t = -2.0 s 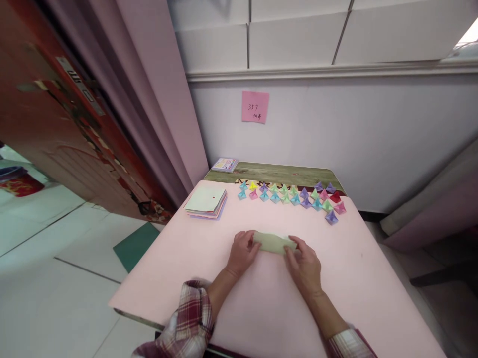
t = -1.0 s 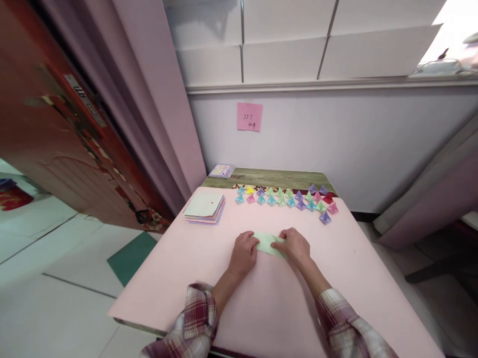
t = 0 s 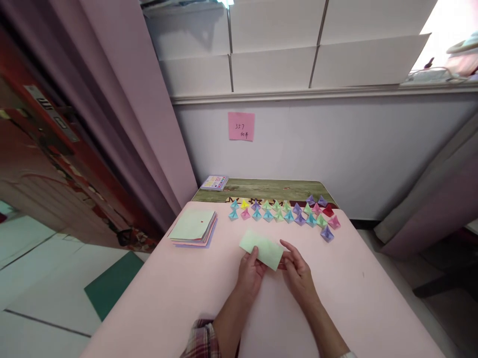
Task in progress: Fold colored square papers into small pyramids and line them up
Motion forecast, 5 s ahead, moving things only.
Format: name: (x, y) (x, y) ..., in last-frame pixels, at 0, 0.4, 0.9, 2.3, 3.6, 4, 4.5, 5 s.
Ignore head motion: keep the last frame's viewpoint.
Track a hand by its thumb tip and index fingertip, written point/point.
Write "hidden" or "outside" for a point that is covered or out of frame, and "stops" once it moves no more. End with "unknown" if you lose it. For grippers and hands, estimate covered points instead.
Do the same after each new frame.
light green square paper: (261, 250) (264, 252) (264, 248) (276, 255) (275, 263) (273, 259) (279, 257) (275, 258)
left hand: (260, 246)/(261, 244) (268, 253)/(267, 247) (263, 247)/(270, 248) (273, 255)/(273, 256) (273, 258)/(273, 255) (270, 254)/(268, 258) (274, 260)/(277, 256) (273, 256)/(275, 254)
right hand: (285, 257)/(282, 242) (278, 265)/(275, 258) (279, 257)/(281, 260) (285, 252)/(283, 243) (281, 258)/(282, 261) (276, 259)/(276, 255) (281, 258)/(282, 261) (277, 259)/(275, 256)

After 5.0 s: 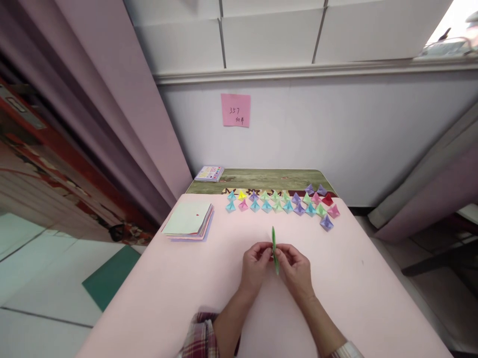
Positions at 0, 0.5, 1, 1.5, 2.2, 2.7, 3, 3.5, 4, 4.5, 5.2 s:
left hand: (273, 249)/(274, 246) (278, 254)/(276, 250) (272, 252)/(273, 252) (267, 257)/(272, 258) (264, 253)/(265, 251) (267, 249)/(262, 242) (260, 246)/(262, 241) (272, 250)/(265, 241) (266, 248)/(265, 243) (259, 250)/(263, 246) (267, 256)/(267, 248)
right hand: (277, 252)/(275, 248) (280, 250)/(277, 250) (277, 255)/(273, 253) (272, 257)/(273, 258) (284, 254)/(280, 250) (286, 258)/(274, 245) (285, 258)/(273, 249) (282, 249)/(279, 240) (281, 247)/(279, 240) (283, 262)/(279, 247) (282, 259)/(282, 245)

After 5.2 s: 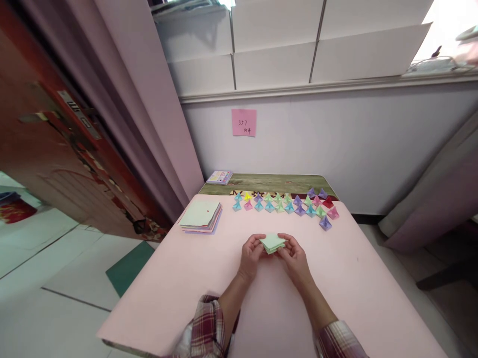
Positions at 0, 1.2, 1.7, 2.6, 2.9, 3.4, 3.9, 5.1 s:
right hand: (278, 246)/(279, 237) (280, 250)/(278, 246) (276, 246)/(279, 238) (275, 250)/(273, 249) (276, 250)/(274, 246) (286, 240)/(277, 245) (274, 250)/(276, 238) (272, 245)/(278, 234)

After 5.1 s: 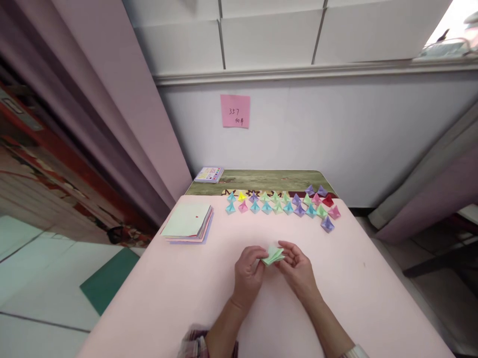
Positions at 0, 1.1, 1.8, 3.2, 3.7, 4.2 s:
left hand: (262, 260)/(269, 257) (267, 260)/(273, 258) (268, 259)/(270, 258) (273, 264)/(266, 254) (257, 250)/(261, 260) (269, 260)/(268, 258)
right hand: (275, 258)/(280, 242) (278, 258)/(277, 255) (275, 262)/(275, 253) (275, 259)/(278, 265) (276, 257)/(278, 264) (282, 251)/(282, 256)

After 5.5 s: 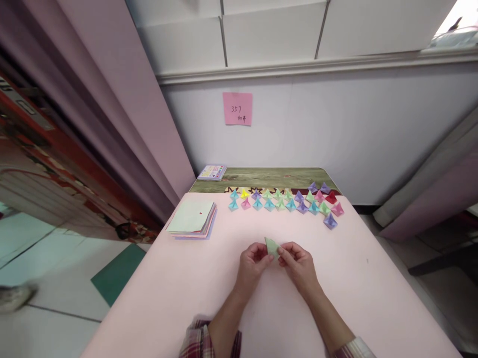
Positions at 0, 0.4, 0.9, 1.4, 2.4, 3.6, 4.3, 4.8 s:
light green square paper: (272, 249) (269, 247) (272, 256) stops
left hand: (274, 256)/(271, 254) (272, 252)/(273, 254) (269, 250)/(276, 260) (271, 253)/(271, 265) (273, 254)/(271, 258) (278, 261)/(276, 263) stops
right hand: (279, 249)/(279, 253) (280, 254)/(278, 253) (276, 257)/(274, 253) (282, 258)/(284, 262) (282, 254)/(281, 260) (282, 251)/(277, 257) (278, 254)/(274, 256) (273, 261)/(274, 257)

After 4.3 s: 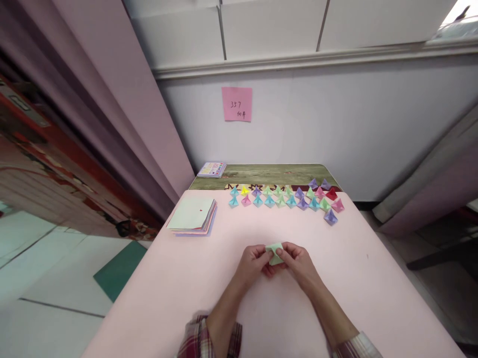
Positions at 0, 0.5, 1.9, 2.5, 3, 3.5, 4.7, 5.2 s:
left hand: (275, 251)/(277, 261) (272, 250)/(277, 260) (270, 249)/(270, 245) (270, 249)/(268, 250) (272, 250)/(271, 245) (270, 249)/(265, 249) stops
right hand: (278, 250)/(274, 252) (273, 257)/(274, 253) (279, 248)/(278, 246) (280, 249)/(279, 251) (276, 251)/(279, 245) (273, 250)/(274, 257) (273, 258)/(276, 268) (277, 257)/(278, 256)

